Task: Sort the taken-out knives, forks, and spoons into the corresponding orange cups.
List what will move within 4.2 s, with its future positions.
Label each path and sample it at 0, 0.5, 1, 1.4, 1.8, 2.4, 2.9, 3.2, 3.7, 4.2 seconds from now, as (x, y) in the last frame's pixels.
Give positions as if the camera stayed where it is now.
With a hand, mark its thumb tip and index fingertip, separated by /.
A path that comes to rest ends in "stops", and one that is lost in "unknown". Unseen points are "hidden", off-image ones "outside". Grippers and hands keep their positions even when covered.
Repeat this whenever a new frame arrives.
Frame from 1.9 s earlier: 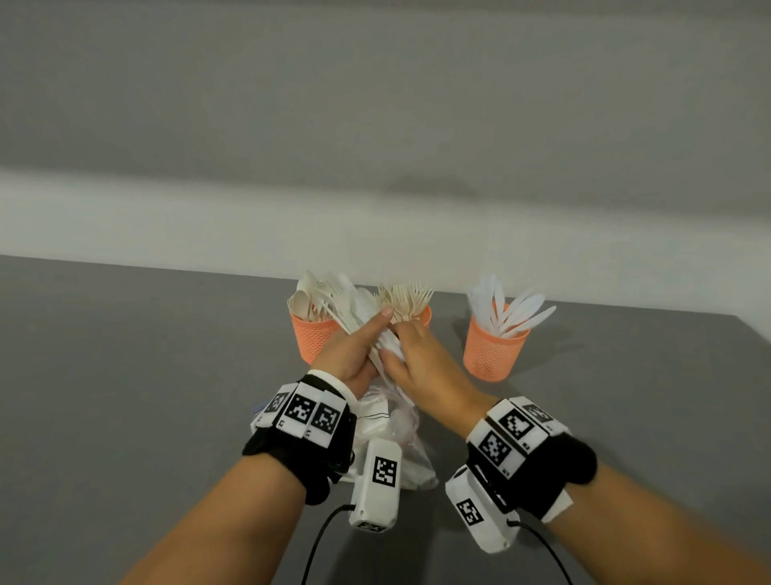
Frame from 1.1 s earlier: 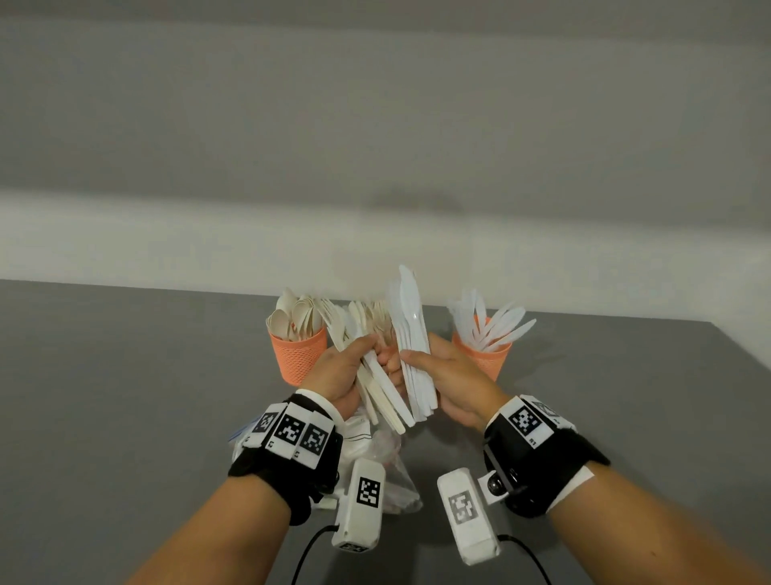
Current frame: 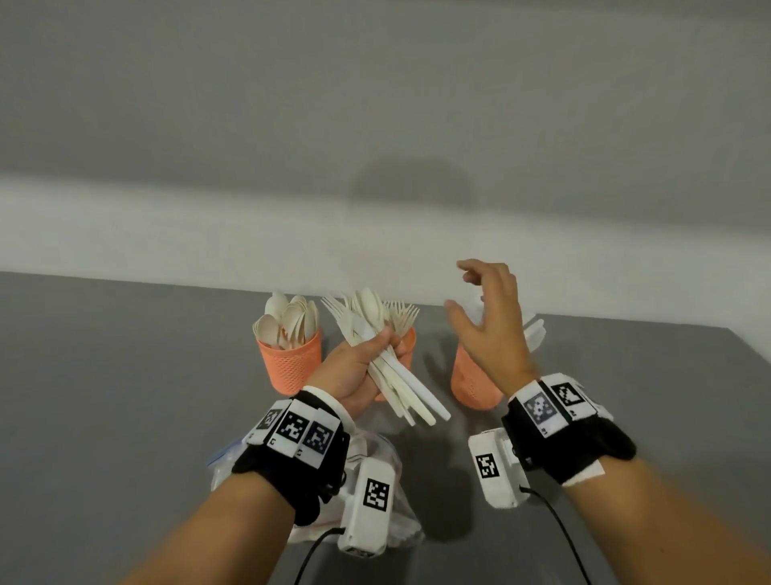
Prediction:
bunch of plastic cutlery: (378, 352) (371, 345) (380, 336) (374, 331) (380, 332) (379, 335) (387, 343) (384, 340) (386, 331) (389, 338)
white plastic knife: (407, 376) (425, 337) hidden hidden hidden hidden hidden hidden hidden hidden
white plastic knife: hidden hidden hidden hidden hidden (401, 335) (406, 354) (442, 356) hidden hidden
left hand: (396, 327)/(403, 335) (388, 322)/(394, 330) (394, 313)/(407, 319) (391, 310)/(401, 325) (393, 324)/(404, 330) (401, 323)/(416, 326) (407, 325)/(415, 325) (403, 323)/(407, 316) (411, 323)/(412, 314) (415, 339)/(426, 313)
right hand: (452, 303)/(456, 269) (425, 336)/(422, 339) (492, 351)/(492, 350) (396, 387)/(395, 358) (402, 380)/(394, 344) (423, 357)/(408, 347) (416, 355)/(407, 350) (468, 364)/(459, 375) (497, 339)/(490, 345) (432, 300)/(425, 311)

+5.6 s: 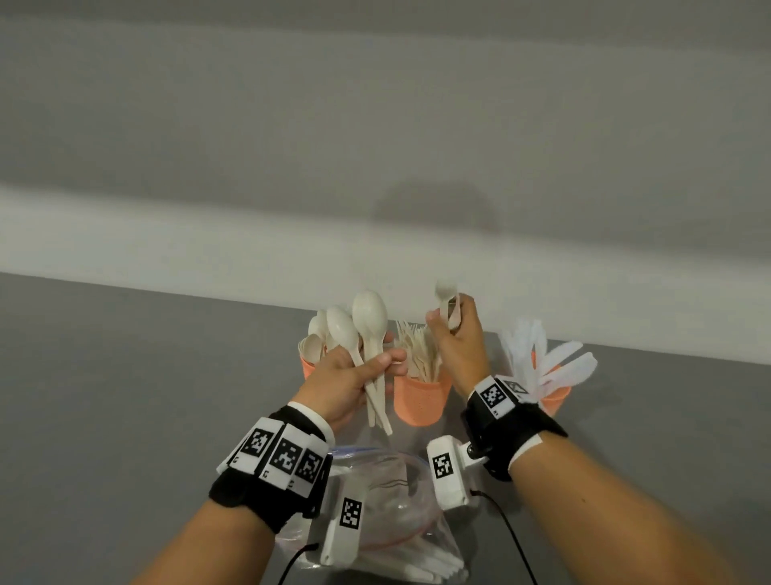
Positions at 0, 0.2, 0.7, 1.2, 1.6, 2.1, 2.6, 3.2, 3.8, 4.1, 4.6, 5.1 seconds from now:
clear plastic zip bag: (385, 513) (385, 513) (385, 513) (385, 513) (385, 513) (385, 513) (354, 514) (360, 500) (379, 516) (387, 509) (414, 511) (433, 524)
bunch of plastic cutlery: (369, 352) (362, 353) (358, 345) (370, 294) (338, 317) hidden hidden hidden hidden hidden hidden hidden
second bunch of plastic cutlery: (407, 552) (407, 552) (407, 552) (407, 552) (407, 552) (407, 552) (338, 520) (351, 513) (389, 525) (414, 507) (452, 492) (466, 493)
bunch of cream plastic forks: (446, 314) (438, 327) hidden hidden hidden hidden hidden hidden hidden hidden hidden hidden
left hand: (388, 353)/(398, 339) (382, 350)/(387, 348) (375, 335)/(384, 334) (367, 335)/(360, 307) (308, 309)/(306, 306) (302, 306)/(304, 311) (316, 507)/(329, 472) (329, 476)/(343, 440) (375, 446)/(380, 438) (367, 439)/(383, 432) (404, 448)/(410, 403) (409, 424)/(406, 396)
right hand: (435, 310)/(440, 298) (434, 322)/(429, 321) (421, 287)/(419, 274) (362, 277)/(362, 243) (337, 298)/(337, 275) (325, 333)/(322, 308) (370, 560)/(374, 510) (374, 536)/(371, 492) (382, 534)/(386, 462) (394, 518)/(394, 474) (409, 501)/(414, 473) (413, 493)/(413, 455)

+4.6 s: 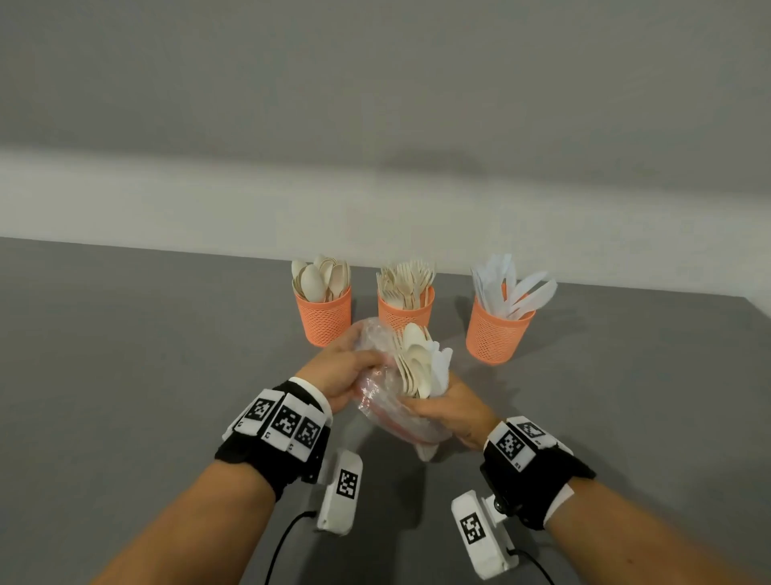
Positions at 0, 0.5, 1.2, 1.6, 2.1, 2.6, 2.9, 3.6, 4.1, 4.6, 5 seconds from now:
clear plastic zip bag: (393, 396) (402, 398) (357, 391) (373, 414) stops
second bunch of plastic cutlery: (419, 367) (429, 363) (490, 337) (430, 337) (416, 331) (424, 327) (427, 324) (417, 304) (417, 299) (410, 300) (417, 295)
bunch of white plastic knives: hidden hidden hidden hidden (433, 341) (448, 351) (450, 348) (510, 288) hidden hidden hidden
white plastic knife: hidden hidden hidden hidden hidden hidden hidden hidden (426, 291) (490, 259) hidden
left hand: (388, 360)/(392, 324) (392, 342)/(390, 321) (314, 382)/(300, 380) (452, 369)/(434, 338) (428, 335)/(444, 345) (442, 336)/(448, 320) (444, 335)/(450, 323) (428, 318)/(441, 310) (434, 294)/(447, 299) (416, 302)/(428, 293) (437, 302)/(433, 311)
right hand: (393, 402)/(396, 379) (394, 392)/(395, 365) (474, 311)/(466, 310) (406, 310)/(398, 317) (430, 317)/(423, 331) (438, 312)/(423, 306) (441, 312)/(423, 309) (517, 272)/(508, 271) (435, 269)/(434, 264) (510, 221)/(511, 231) (512, 307)/(508, 307)

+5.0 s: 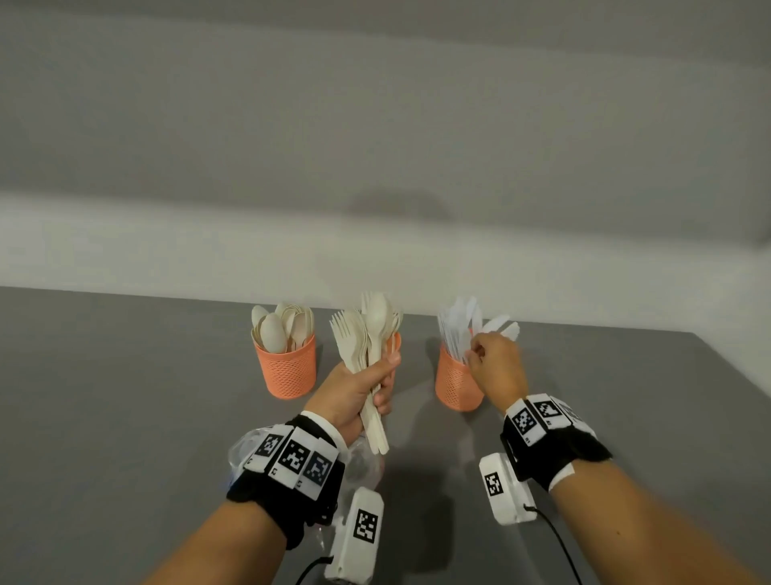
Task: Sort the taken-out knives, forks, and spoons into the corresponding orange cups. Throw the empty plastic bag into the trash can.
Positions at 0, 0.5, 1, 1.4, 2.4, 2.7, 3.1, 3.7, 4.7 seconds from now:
second bunch of plastic cutlery: (365, 362) (365, 364) (353, 359) (347, 365) (295, 337) (297, 338) (315, 323) (310, 282) hidden
bunch of cream plastic forks: hidden (390, 343) (371, 332) (374, 355) (389, 304) hidden hidden hidden hidden
left hand: (397, 354)/(392, 364) (389, 360)/(411, 365) (379, 362)/(388, 363) (359, 378)/(372, 353) (308, 340)/(315, 332) (308, 342)/(315, 336) (324, 339)/(326, 339) (300, 355)/(270, 311) (266, 323)/(235, 305)
right hand: (476, 352)/(472, 352) (378, 333)/(369, 344) (334, 355)/(354, 346) (343, 356)/(337, 347) (370, 299)/(380, 279) (377, 302)/(367, 299) (298, 306)/(321, 266) (301, 269)/(330, 227) (289, 319)/(295, 302)

